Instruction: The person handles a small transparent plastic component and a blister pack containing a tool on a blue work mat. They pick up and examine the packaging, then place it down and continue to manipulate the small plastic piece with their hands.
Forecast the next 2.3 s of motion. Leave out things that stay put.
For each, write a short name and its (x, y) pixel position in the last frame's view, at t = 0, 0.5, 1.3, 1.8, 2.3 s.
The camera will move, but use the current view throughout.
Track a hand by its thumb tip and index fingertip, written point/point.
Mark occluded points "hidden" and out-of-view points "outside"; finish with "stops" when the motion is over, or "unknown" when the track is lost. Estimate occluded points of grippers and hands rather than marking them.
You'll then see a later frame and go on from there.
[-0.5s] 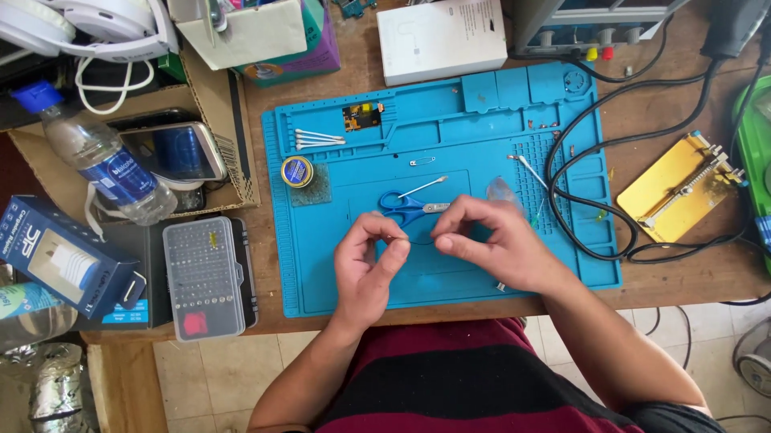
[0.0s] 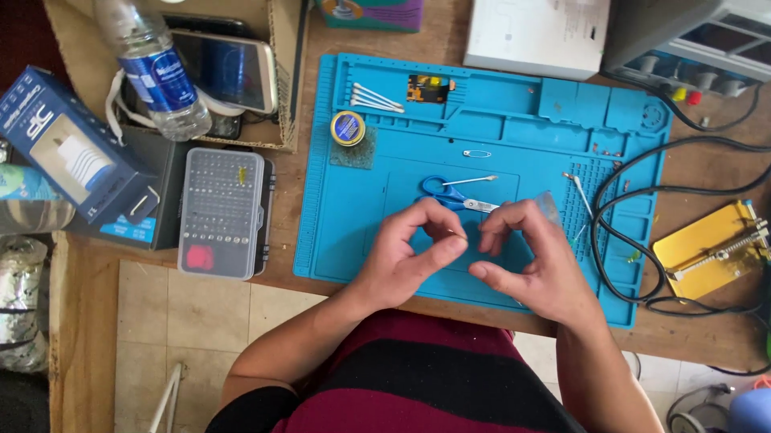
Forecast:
thin black wire: (455, 235) (469, 251) (467, 231) (486, 223) (461, 133)
left hand: (466, 244)/(461, 234) (468, 254)/(467, 252) (444, 212)/(437, 218) (417, 202)/(412, 210) (438, 249)/(438, 255)
right hand: (469, 271)/(483, 235) (469, 257)/(470, 247) (492, 243)/(499, 247) (510, 233)/(513, 235) (498, 150)/(499, 152)

